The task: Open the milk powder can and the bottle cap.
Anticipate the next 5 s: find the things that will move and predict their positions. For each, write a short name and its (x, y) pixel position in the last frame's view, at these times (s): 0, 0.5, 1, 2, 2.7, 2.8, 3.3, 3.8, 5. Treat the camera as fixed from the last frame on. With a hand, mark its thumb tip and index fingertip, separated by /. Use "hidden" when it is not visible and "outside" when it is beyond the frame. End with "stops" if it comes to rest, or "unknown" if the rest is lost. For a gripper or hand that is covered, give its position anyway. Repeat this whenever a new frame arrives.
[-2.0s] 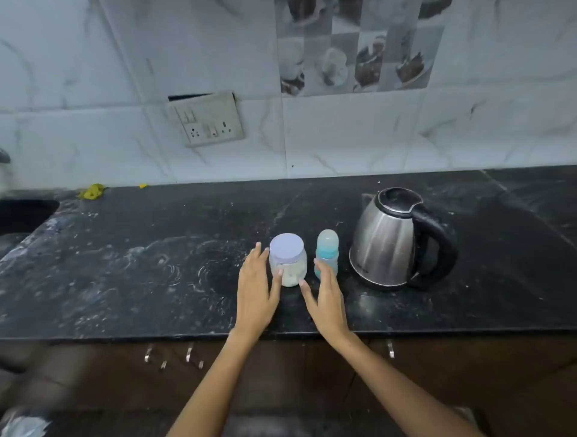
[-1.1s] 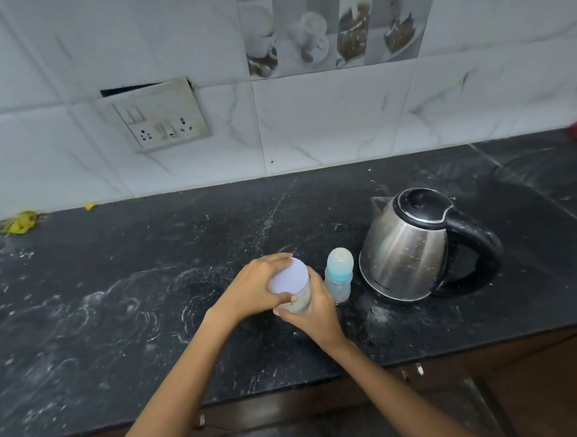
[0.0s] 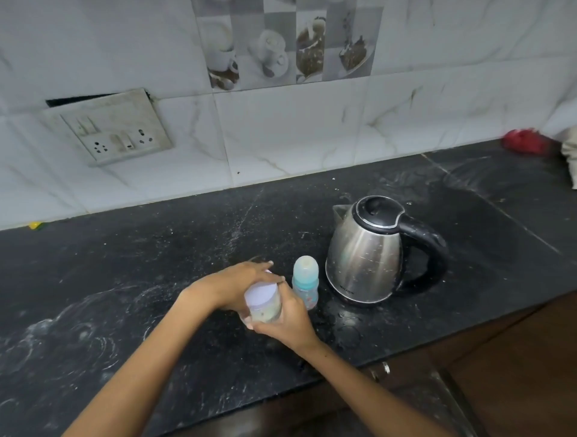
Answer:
clear milk powder jar: (266, 309) (267, 307) (263, 297) (271, 291) stops
lavender jar lid: (261, 293) (261, 290) (223, 300) (253, 352) stops
translucent baby bottle: (306, 296) (306, 296) (306, 296) (308, 296) (315, 296) (314, 295) (316, 295) (317, 296) (323, 294)
blue and clear bottle cap: (306, 271) (306, 271) (306, 271) (306, 271) (309, 273) (309, 273) (310, 280) (312, 265) (321, 331)
left hand: (249, 317)/(282, 273) (255, 308)/(280, 269) (247, 315)/(214, 279) (289, 288)/(275, 262) (327, 282)/(301, 264) (325, 285)/(299, 261) (313, 293)/(322, 261) (321, 270)/(316, 244) (289, 315)/(230, 279)
right hand: (248, 320)/(266, 281) (249, 321)/(266, 280) (246, 328)/(277, 272) (296, 309)/(317, 268) (297, 302)/(307, 276) (296, 301)/(307, 277) (296, 302)/(309, 278) (297, 308)/(310, 279) (288, 256)/(282, 244)

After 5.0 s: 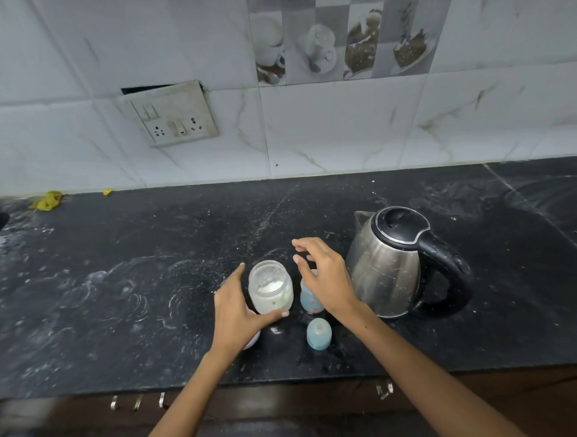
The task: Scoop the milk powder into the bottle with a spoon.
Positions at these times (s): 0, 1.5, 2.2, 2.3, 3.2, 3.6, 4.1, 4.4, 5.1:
clear milk powder jar: (270, 289) (263, 280) (265, 279) (266, 280) (267, 283) stops
translucent baby bottle: (310, 298) (310, 298) (310, 298) (310, 298) (310, 298) (310, 298) (317, 286) stops
small pale blue scoop: hidden (261, 278) (269, 287) (271, 289) (289, 268) (310, 272) (340, 273) (338, 275) (333, 279)
left hand: (289, 311)/(244, 266) (283, 302)/(263, 257) (284, 298)/(262, 255) (284, 299)/(261, 256) (286, 305)/(259, 270) (287, 307)/(248, 264) (327, 297)/(304, 257) (327, 297)/(301, 256) (332, 296)/(310, 260)
right hand: (298, 255)/(294, 242) (280, 275)/(273, 276) (284, 281)/(276, 291) (282, 286)/(275, 286) (307, 273)/(308, 267) (328, 280)/(331, 274) (357, 285)/(360, 282) (354, 286)/(358, 282) (350, 286)/(345, 285)

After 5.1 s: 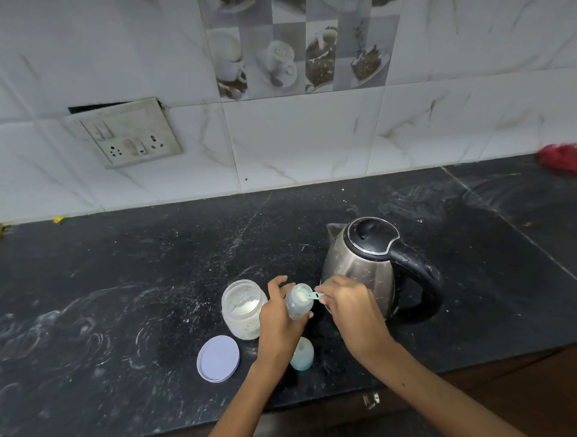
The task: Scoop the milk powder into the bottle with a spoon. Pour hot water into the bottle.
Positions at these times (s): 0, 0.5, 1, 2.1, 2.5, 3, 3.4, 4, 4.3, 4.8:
translucent baby bottle: (298, 305) (298, 308) (298, 306) (297, 302) (297, 304) (300, 310) (297, 317) (297, 317) (299, 312) (308, 310)
small pale blue scoop: (311, 296) (304, 296) (306, 294) (308, 292) (310, 295) (314, 295) (275, 282) (245, 307) stops
left hand: (311, 313)/(286, 277) (314, 317)/(289, 284) (313, 314)/(290, 284) (311, 309)/(291, 284) (313, 310)/(291, 286) (318, 322)/(296, 291) (260, 320)/(254, 312) (289, 330)/(277, 309) (308, 321)/(279, 286) (324, 316)/(302, 297)
right hand: (329, 302)/(323, 301) (323, 318)/(316, 314) (329, 301)/(319, 307) (333, 315)/(319, 302) (337, 309)/(321, 306) (329, 299)/(327, 294) (291, 287)/(291, 282) (295, 293)/(293, 288) (355, 286)/(354, 278) (396, 271)/(400, 241)

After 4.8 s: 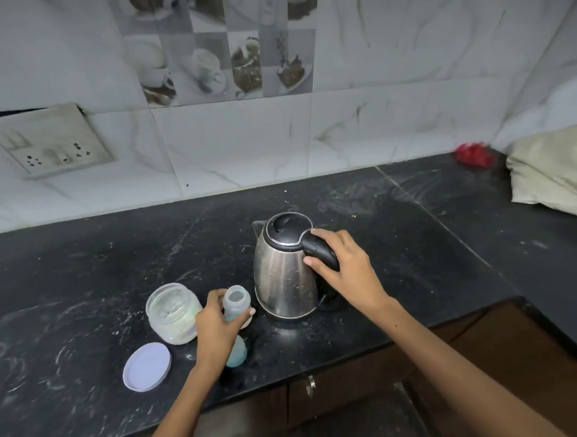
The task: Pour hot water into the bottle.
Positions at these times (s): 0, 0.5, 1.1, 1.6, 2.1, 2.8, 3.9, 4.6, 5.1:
translucent baby bottle: (237, 306) (239, 295) (241, 291) (241, 293) stops
steel kettle with black handle: (288, 268) (298, 268) (304, 257) (306, 253) (307, 251) (307, 242) (306, 239) stops
left hand: (254, 311)/(232, 294) (254, 302)/(232, 283) (254, 304)/(240, 279) (253, 307)/(243, 281) stops
right hand: (307, 259)/(312, 231) (301, 238)/(299, 210) (270, 236)/(255, 213) (262, 237)/(245, 216) (260, 240)/(242, 221) (257, 230)/(240, 211) (252, 231)/(235, 213) (252, 229)/(233, 210) (250, 229)/(232, 210)

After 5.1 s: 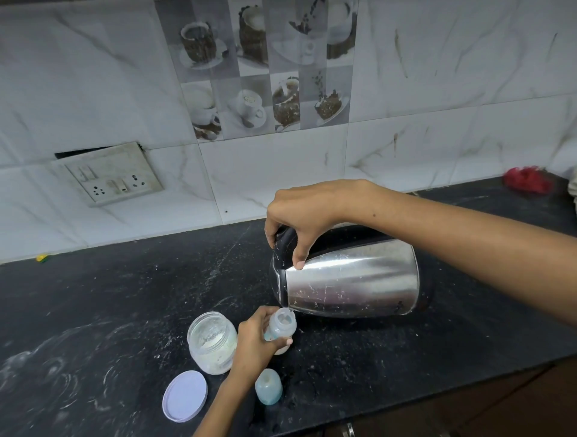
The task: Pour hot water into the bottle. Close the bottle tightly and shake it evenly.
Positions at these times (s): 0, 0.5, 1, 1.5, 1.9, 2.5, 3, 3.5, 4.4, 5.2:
translucent baby bottle: (279, 329) (280, 329) (279, 330) (270, 325) (265, 329) (237, 363) (241, 390) (259, 381) (249, 369) (255, 366)
blue and clear bottle cap: (269, 387) (269, 387) (269, 387) (269, 387) (269, 387) (269, 387) (279, 375) (274, 348) (259, 325) (257, 316)
steel kettle with black handle: (348, 273) (348, 274) (349, 285) (330, 298) (312, 305) stops
left hand: (292, 342)/(281, 314) (292, 342)/(280, 314) (290, 340)/(277, 313) (280, 333)/(264, 308) (276, 337)/(260, 312) (250, 374)/(231, 348) (251, 402)/(232, 369) (275, 395)/(255, 363) (266, 361)/(262, 329) (268, 355)/(266, 324)
right hand: (293, 268)/(274, 246) (294, 267)/(276, 246) (302, 268)/(286, 248) (347, 275)/(352, 246) (336, 296)/(350, 274) (286, 352)/(278, 333) (278, 389)/(270, 355) (270, 362)/(270, 322) (229, 350)/(264, 320) (237, 344)/(249, 305)

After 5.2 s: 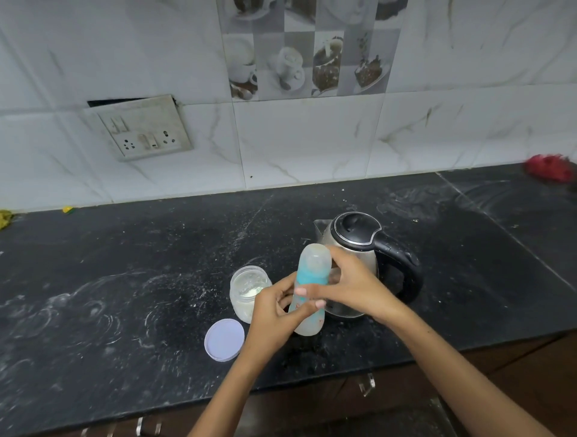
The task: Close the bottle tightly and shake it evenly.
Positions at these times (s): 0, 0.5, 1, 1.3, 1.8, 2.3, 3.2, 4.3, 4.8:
translucent baby bottle: (309, 310) (301, 296) (322, 287) (322, 291) (333, 286) (334, 297) (336, 290) (340, 301) (334, 297)
blue and clear bottle cap: (314, 265) (287, 250) (295, 250) (300, 244) (310, 247) (317, 245) (323, 236) (327, 245) (318, 255)
left hand: (322, 300)/(319, 274) (305, 282)/(302, 266) (314, 264)/(291, 221) (312, 256)/(301, 222) (320, 248)/(313, 222) (317, 243)/(320, 224) (333, 255)/(325, 238) (333, 244)/(334, 223) (298, 271)/(301, 238)
right hand: (296, 288)/(302, 256) (310, 284)/(311, 260) (300, 292)/(306, 255) (308, 283)/(303, 267) (314, 284)/(313, 257) (336, 266)/(306, 272) (332, 265)/(312, 266) (337, 272)/(307, 275) (320, 293)/(322, 262)

